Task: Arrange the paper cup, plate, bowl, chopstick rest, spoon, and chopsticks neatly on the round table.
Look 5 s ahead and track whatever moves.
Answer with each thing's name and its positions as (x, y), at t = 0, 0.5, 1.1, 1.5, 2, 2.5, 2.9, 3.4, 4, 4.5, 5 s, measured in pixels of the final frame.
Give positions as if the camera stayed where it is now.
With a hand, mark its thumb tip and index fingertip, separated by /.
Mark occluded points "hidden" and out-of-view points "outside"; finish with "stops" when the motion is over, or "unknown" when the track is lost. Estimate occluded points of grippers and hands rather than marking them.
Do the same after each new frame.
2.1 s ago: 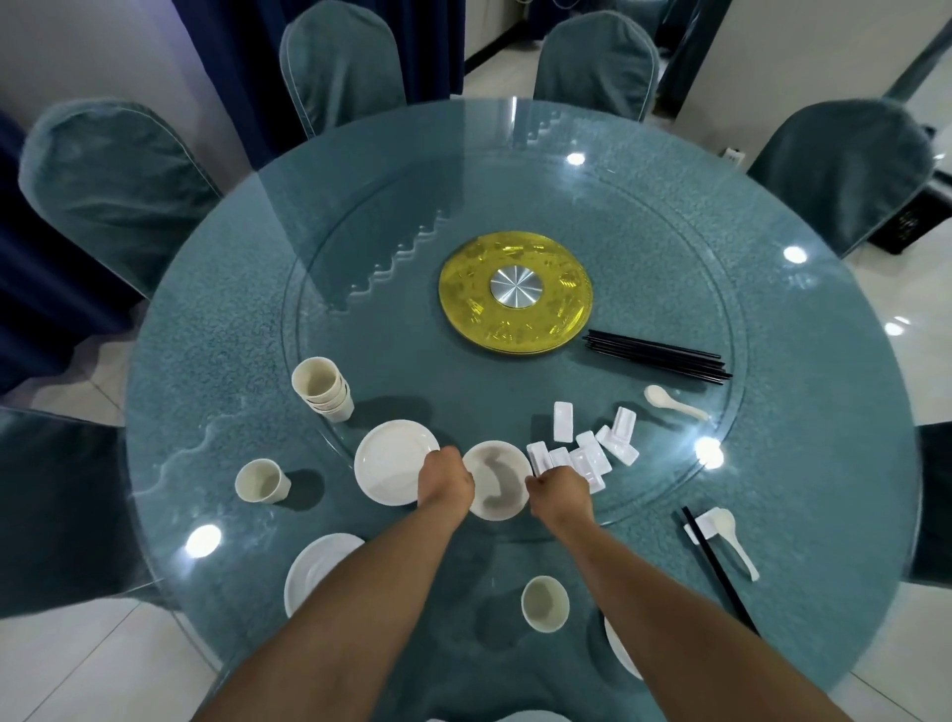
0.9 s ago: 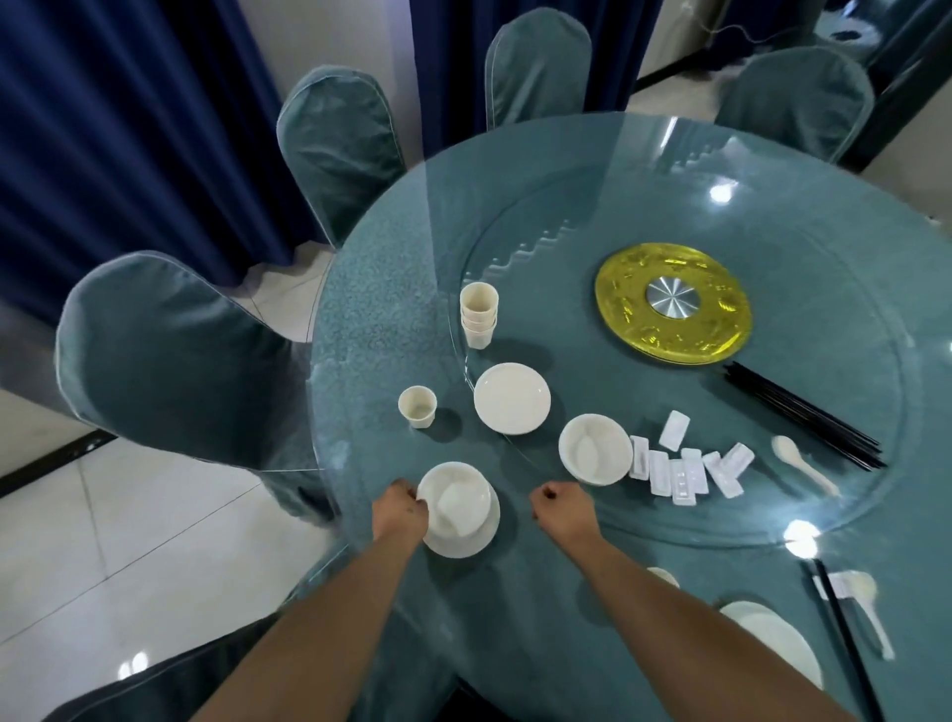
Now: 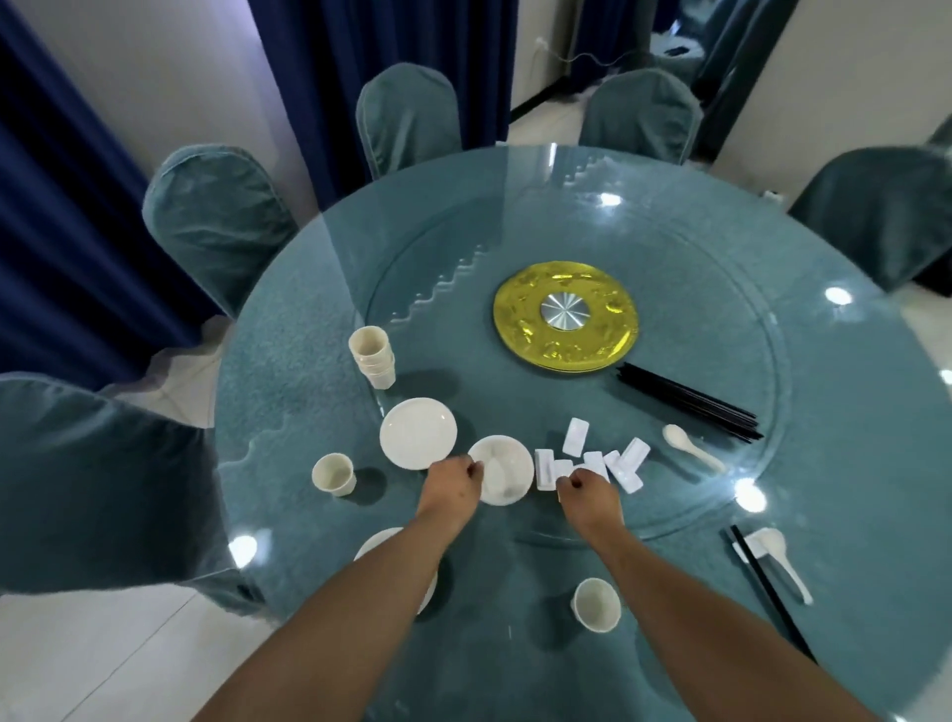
white chopstick rest: (544, 469) (546, 466) (547, 463) (552, 460) (498, 522) (495, 581) (494, 576) stops
white ceramic spoon: (689, 445) (689, 445) (689, 445) (689, 445) (689, 445) (689, 445) (689, 445) (689, 445) (689, 445) (689, 445) (621, 463)
left hand: (475, 461)/(470, 479) (547, 465)/(548, 437) (551, 469)/(538, 434) (558, 467)/(546, 450) (473, 527)/(478, 526) (468, 579)/(474, 588) (471, 574)/(476, 577) (480, 535)/(487, 543) (506, 556)/(510, 510) (472, 536)/(477, 503) (448, 511)/(446, 481)
right hand: (566, 482)/(570, 501) (621, 468)/(620, 486) (611, 469)/(608, 487) (566, 461)/(555, 453) (524, 533)/(516, 535) (516, 587)/(510, 596) (516, 590)/(506, 598) (540, 543)/(534, 562) (623, 522)/(622, 535) (630, 506)/(622, 513) (629, 489)/(634, 489)

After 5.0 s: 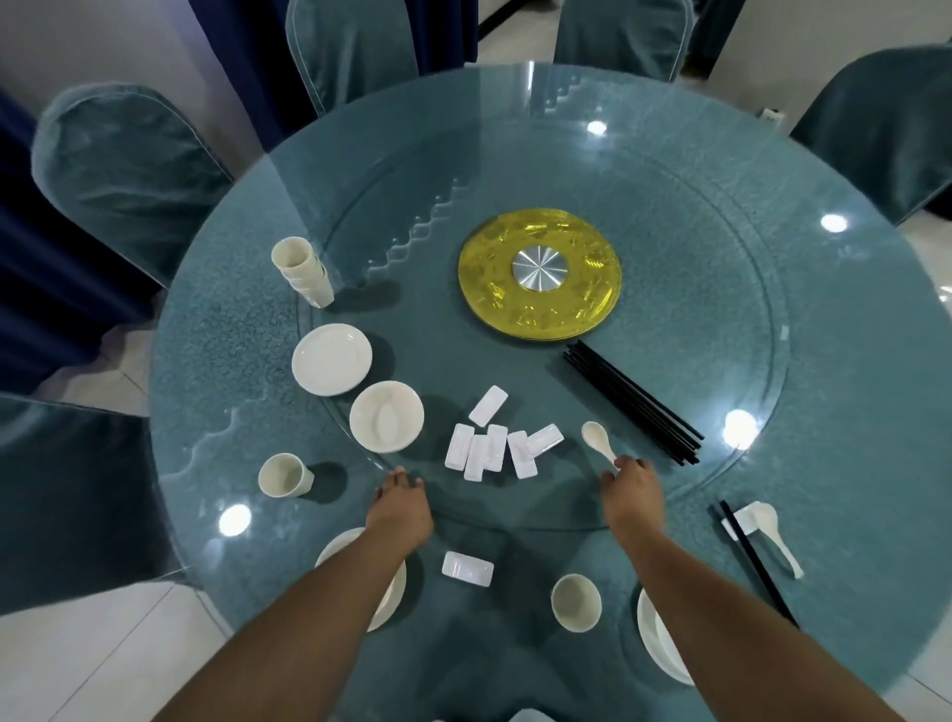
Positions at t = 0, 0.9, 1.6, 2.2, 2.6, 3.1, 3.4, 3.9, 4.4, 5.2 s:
white ceramic spoon: (602, 445) (581, 448) (487, 564) (479, 589) (480, 583) (473, 588) stops
left hand: (415, 507)/(413, 472) (396, 487)/(390, 459) (417, 560)/(421, 524) (397, 615)/(407, 578) (387, 621)/(400, 583) (416, 571)/(431, 536) (472, 543)/(480, 513) (536, 521)/(544, 492) (507, 521)/(519, 483) (443, 502)/(450, 468)
right hand: (611, 474)/(617, 471) (591, 470)/(597, 469) (492, 583)/(486, 597) (480, 605)/(475, 623) (477, 608)/(478, 609) (506, 564)/(493, 576) (547, 527)/(537, 534) (623, 492)/(612, 497) (621, 486)/(613, 491) (607, 475)/(604, 474)

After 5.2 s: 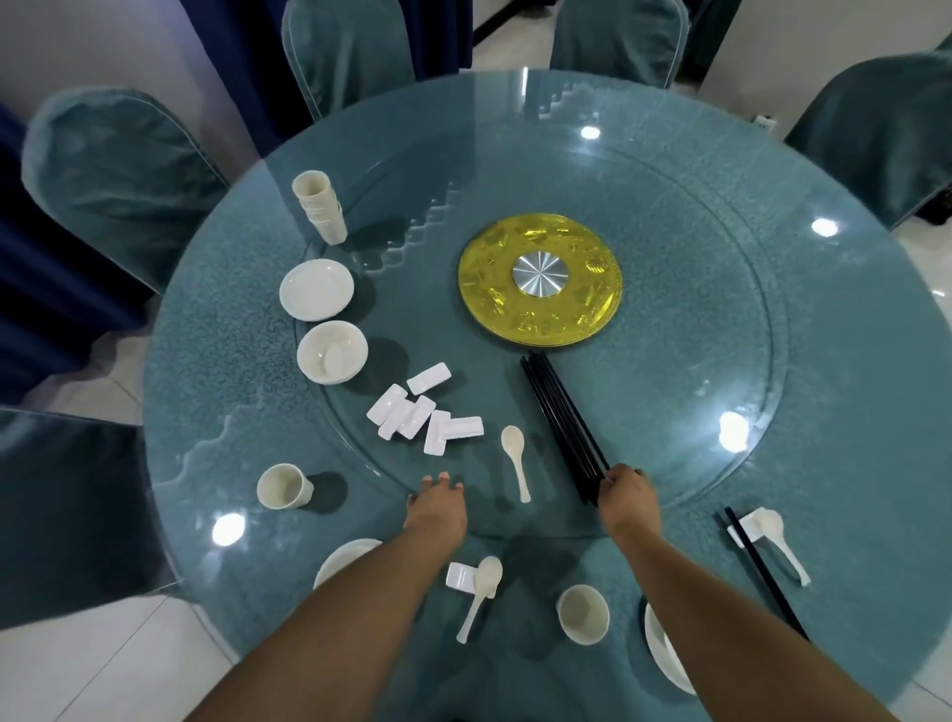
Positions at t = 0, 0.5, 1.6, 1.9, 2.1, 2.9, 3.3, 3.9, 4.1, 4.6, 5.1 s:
pair of black chopsticks: hidden hidden (523, 426) (457, 481) (436, 511) (452, 597) (448, 611) (443, 630) stops
left hand: (447, 512)/(453, 477) (418, 501)/(429, 468) (444, 471)/(446, 481) (476, 497)/(470, 531) (453, 538)/(449, 565) (432, 661)/(432, 650) (428, 671)/(429, 661) outside outside outside outside
right hand: (613, 483)/(610, 482) (585, 473)/(591, 475) (550, 497)/(555, 507) (497, 561)/(501, 569) (467, 607)/(476, 604) (505, 648)/(519, 659) (513, 668)/(528, 686) outside outside outside outside

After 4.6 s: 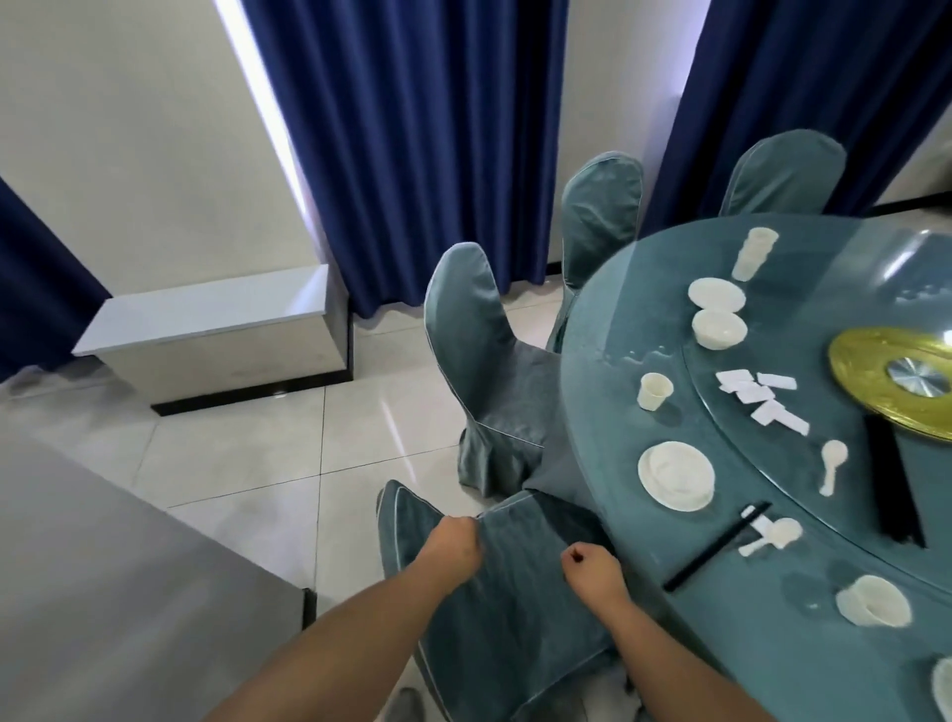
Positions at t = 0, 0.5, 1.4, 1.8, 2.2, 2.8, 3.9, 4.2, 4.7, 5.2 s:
left hand: (471, 542)/(467, 552) (442, 487)/(443, 501) (414, 321)/(416, 332) (417, 257)/(421, 260) (452, 209)/(461, 213) (526, 184)/(525, 189) (639, 189)/(633, 193) (673, 210)/(668, 214) (720, 248)/(717, 257) (720, 278)/(715, 282)
right hand: (569, 563)/(570, 581) (502, 547)/(495, 557) (454, 363)/(443, 368) (450, 276)/(441, 282) (493, 239)/(484, 239) (542, 214)/(537, 217) (642, 232)/(634, 229) (658, 247)/(650, 243) (686, 266)/(679, 261) (691, 283)/(686, 281)

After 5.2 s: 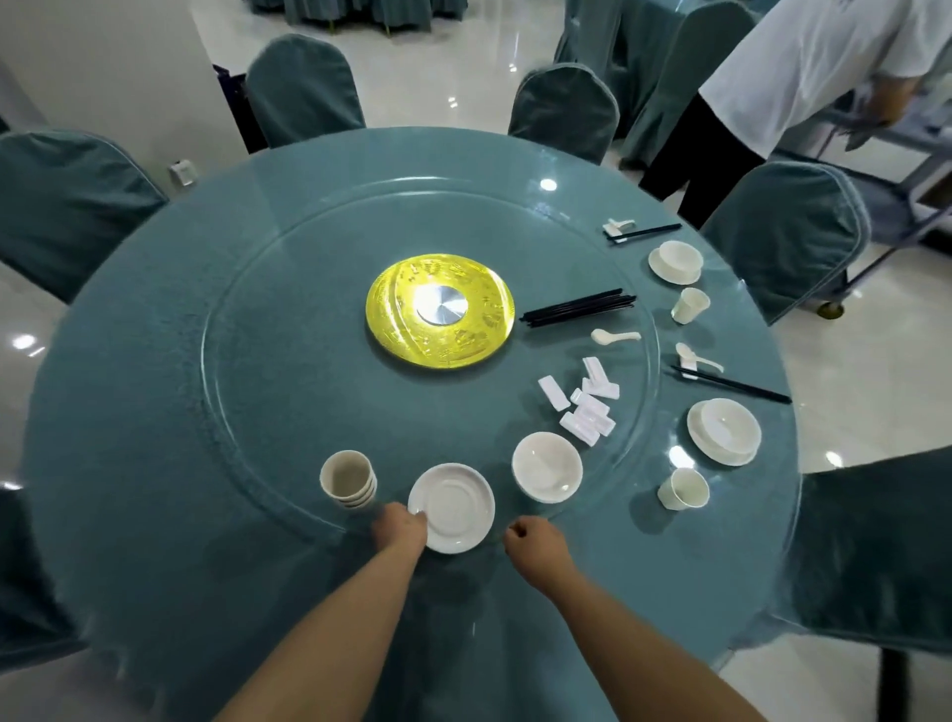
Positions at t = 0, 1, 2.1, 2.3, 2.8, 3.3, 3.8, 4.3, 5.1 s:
small white plate: (451, 508) (445, 514) (567, 585) (590, 589) (588, 580) (584, 590) stops
paper cup: (684, 490) (684, 490) (684, 490) (684, 490) (684, 490) (684, 490) (688, 488) (683, 479) (685, 462)
left hand: (420, 515)/(413, 523) (403, 532)/(402, 527) (531, 575)/(542, 578) (558, 574)/(570, 581) (553, 562)/(566, 569) (531, 500)/(535, 507) (611, 474)/(622, 473) (620, 463)/(632, 469) (519, 445)/(521, 449)
right hand: (514, 535)/(509, 548) (531, 560)/(530, 574) (624, 619)/(617, 631) (648, 635)/(641, 639) (649, 623)/(638, 630) (641, 532)/(632, 543) (695, 500)/(702, 497) (694, 503)/(692, 488) (588, 477)/(583, 485)

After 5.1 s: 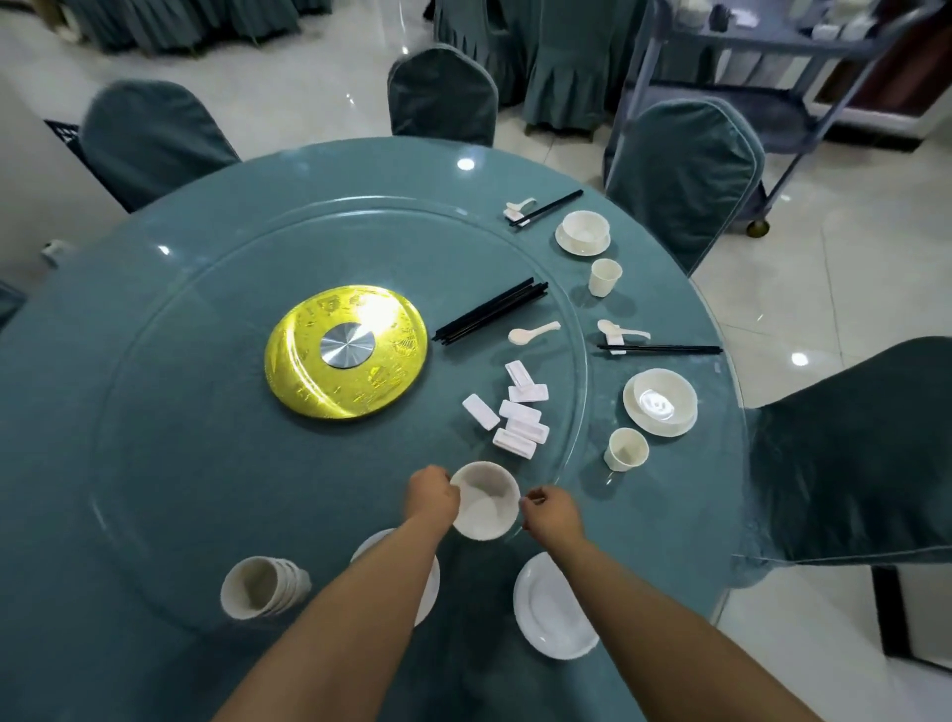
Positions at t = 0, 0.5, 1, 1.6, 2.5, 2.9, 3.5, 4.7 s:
white bowl: (483, 499) (483, 501) (483, 498) (495, 500) (567, 608) (566, 608) (552, 645) hidden
left hand: (447, 487)/(451, 488) (445, 496)/(453, 500) (441, 494)/(454, 491) (453, 495)/(462, 496) (527, 598)/(532, 583) (525, 602)/(528, 584) (408, 562)/(421, 558) (256, 586)/(226, 546)
right hand: (525, 501)/(522, 510) (522, 511)/(511, 523) (525, 506)/(521, 523) (546, 498)/(534, 500) (620, 622)/(617, 634) (618, 619)/(608, 618) (507, 548)/(493, 552) (375, 553)/(369, 567)

